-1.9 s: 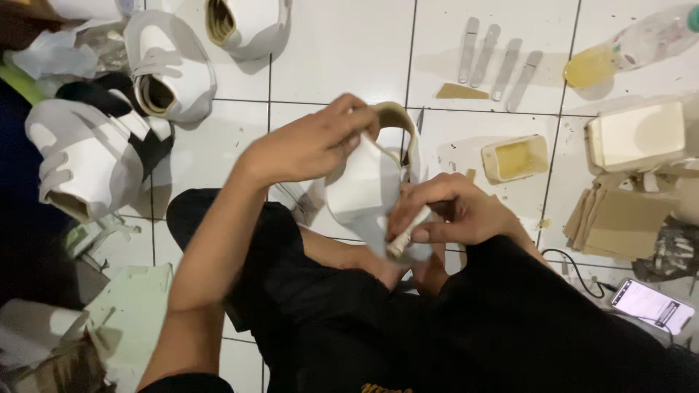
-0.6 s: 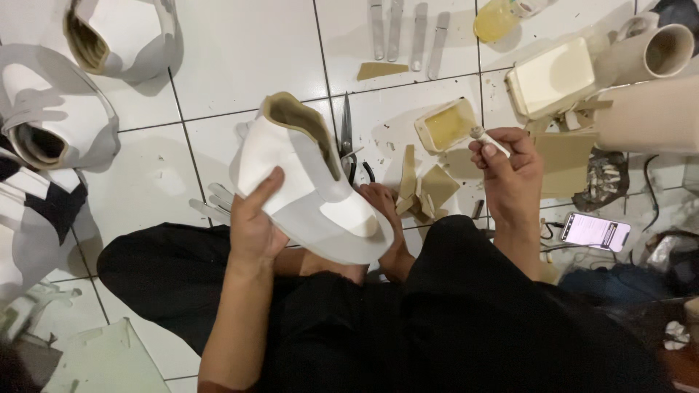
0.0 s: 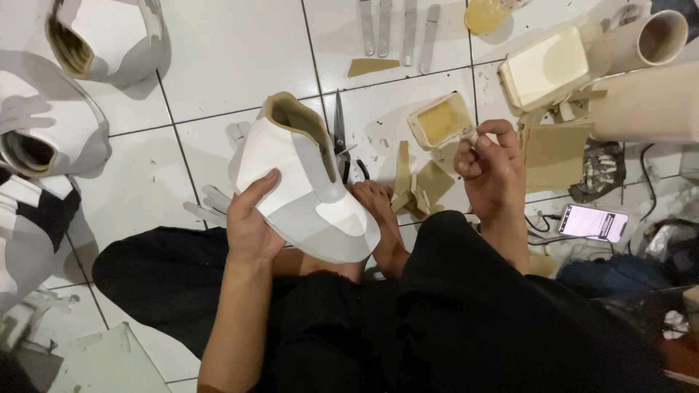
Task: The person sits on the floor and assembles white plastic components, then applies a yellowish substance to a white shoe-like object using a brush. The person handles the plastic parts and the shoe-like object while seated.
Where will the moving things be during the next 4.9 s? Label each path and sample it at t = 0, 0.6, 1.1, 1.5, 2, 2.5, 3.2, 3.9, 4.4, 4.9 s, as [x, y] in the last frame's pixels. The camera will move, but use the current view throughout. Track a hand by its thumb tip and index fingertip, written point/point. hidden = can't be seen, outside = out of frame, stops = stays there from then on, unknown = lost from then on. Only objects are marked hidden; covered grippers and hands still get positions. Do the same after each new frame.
white and grey shoe upper: [299, 183] [295, 182] [294, 183] [294, 182] [294, 181] [299, 180] [311, 146] [314, 168] [335, 153] [338, 153]
white-handled glue brush: [476, 142] [467, 114] [450, 116] [446, 117] [484, 126] [462, 157] [505, 149] [394, 185] [393, 169] [378, 176]
left hand: [276, 182]/[277, 153] [257, 173]/[272, 151] [259, 172]/[273, 152] [261, 173]/[275, 154] [260, 171]/[275, 153] [255, 166]/[277, 144] [294, 160]/[285, 119] [322, 199]/[340, 152] [319, 192]/[342, 150] [321, 194]/[356, 161]
right hand: [485, 144]/[484, 135] [462, 118]/[473, 115] [447, 119]/[460, 121] [442, 122]/[457, 124] [481, 123]/[488, 129] [467, 148]/[468, 155] [496, 151]/[525, 130] [393, 197]/[407, 177] [397, 184]/[419, 179] [374, 184]/[400, 187]

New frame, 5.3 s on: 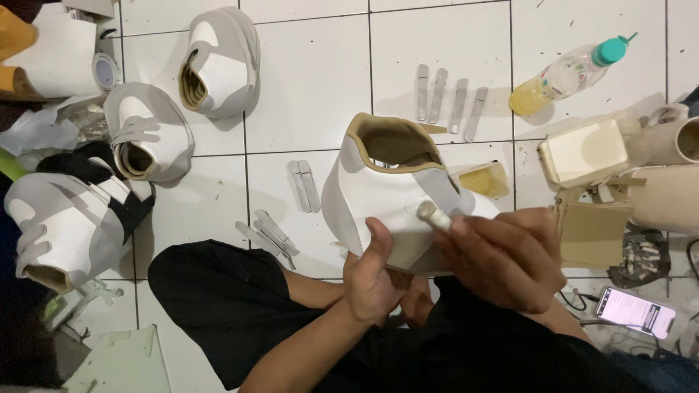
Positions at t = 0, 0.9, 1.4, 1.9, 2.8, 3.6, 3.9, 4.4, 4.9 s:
white and grey shoe upper: [393, 196] [394, 198] [397, 201] [404, 204] [396, 194] [401, 198] [409, 205] [403, 202] [410, 206]
white-handled glue brush: [439, 218] [436, 212] [437, 219] [536, 214] [434, 222] [437, 218] [506, 213] [441, 208] [486, 213]
left hand: [373, 227]/[401, 201] [376, 225]/[401, 202] [374, 224]/[424, 218] [364, 207]/[389, 174] [387, 226]/[392, 196] [389, 219]/[398, 188] [383, 212]/[399, 186] [389, 216]/[400, 185] [387, 217]/[392, 181]
right hand: [437, 226]/[462, 227] [437, 224]/[453, 224] [438, 226]/[457, 227] [529, 221]/[546, 215] [438, 233]/[453, 228] [445, 228]/[453, 222] [502, 223]/[503, 216] [446, 223]/[445, 214] [486, 225]/[492, 222]

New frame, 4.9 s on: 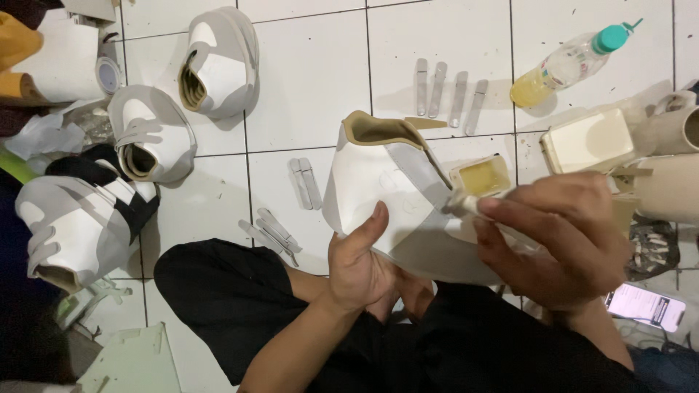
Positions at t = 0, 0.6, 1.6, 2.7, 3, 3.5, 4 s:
white and grey shoe upper: [404, 202] [411, 208] [421, 213] [332, 228] [328, 231] [357, 148] [300, 158]
white-handled glue brush: [476, 206] [479, 217] [550, 211] [487, 196] [467, 200] [450, 187] [515, 171]
left hand: [381, 213]/[386, 177] [388, 217]/[396, 181] [382, 213]/[389, 173] [325, 157]/[345, 158] [338, 166]/[341, 170] [330, 234]/[367, 168] [313, 184]/[316, 154]
right hand: [476, 219]/[482, 216] [465, 226]/[470, 213] [538, 205]/[529, 205] [503, 180]/[474, 188] [473, 197]/[455, 205] [452, 193]/[436, 189] [498, 173]/[507, 171]

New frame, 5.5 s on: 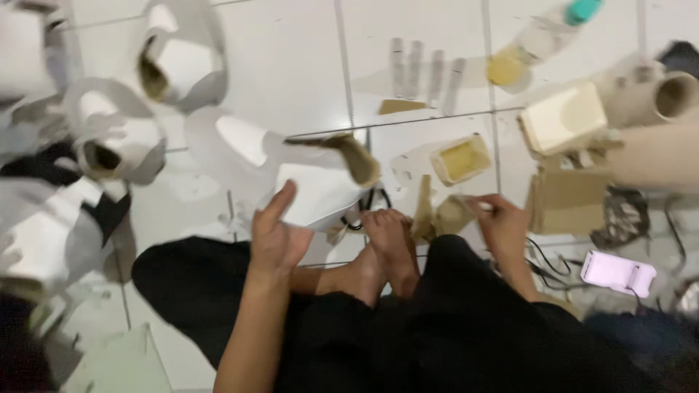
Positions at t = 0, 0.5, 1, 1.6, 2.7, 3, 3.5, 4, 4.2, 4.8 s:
white and grey shoe upper: [284, 169] [293, 171] [298, 184] [293, 185] [300, 180] [298, 180] [306, 179] [304, 174] [303, 175] [288, 153]
white-handled glue brush: [478, 204] [535, 216] [428, 215] [405, 221] [422, 198] [407, 200] [575, 218] [453, 234] [435, 235] [532, 222]
left hand: [290, 193]/[301, 167] [327, 209]/[346, 154] [343, 235]/[376, 175] [340, 236]/[374, 169] [327, 218]/[359, 152] [322, 221]/[360, 153] [320, 212]/[366, 149] [332, 220]/[372, 157] [337, 224]/[371, 159] [288, 179]/[307, 124]
right hand: [478, 206]/[483, 206] [523, 232]/[543, 210] [416, 226]/[425, 207] [393, 222]/[404, 213] [410, 210]/[416, 196] [401, 217]/[403, 203] [576, 245]/[584, 205] [446, 240]/[438, 234] [441, 240]/[417, 222] [546, 232]/[522, 218]

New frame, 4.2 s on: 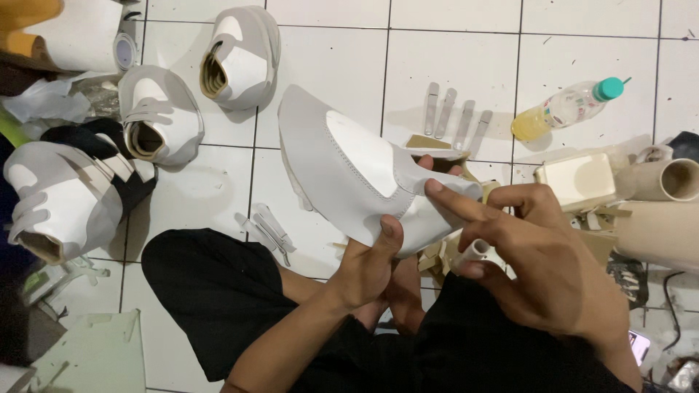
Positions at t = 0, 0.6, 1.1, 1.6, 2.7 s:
white and grey shoe upper: [367, 177] [349, 157] [331, 163] [337, 163] [341, 171]
white-handled glue brush: [472, 253] [578, 247] [446, 251] [548, 196] [455, 205]
left hand: [396, 223]/[424, 175] [349, 179]/[367, 136] [390, 209]/[367, 146] [383, 207]/[361, 146] [401, 221]/[380, 155]
right hand: [474, 260]/[459, 238] [594, 255]/[565, 245] [443, 251]/[447, 249] [548, 220]/[550, 193] [445, 209]/[460, 204]

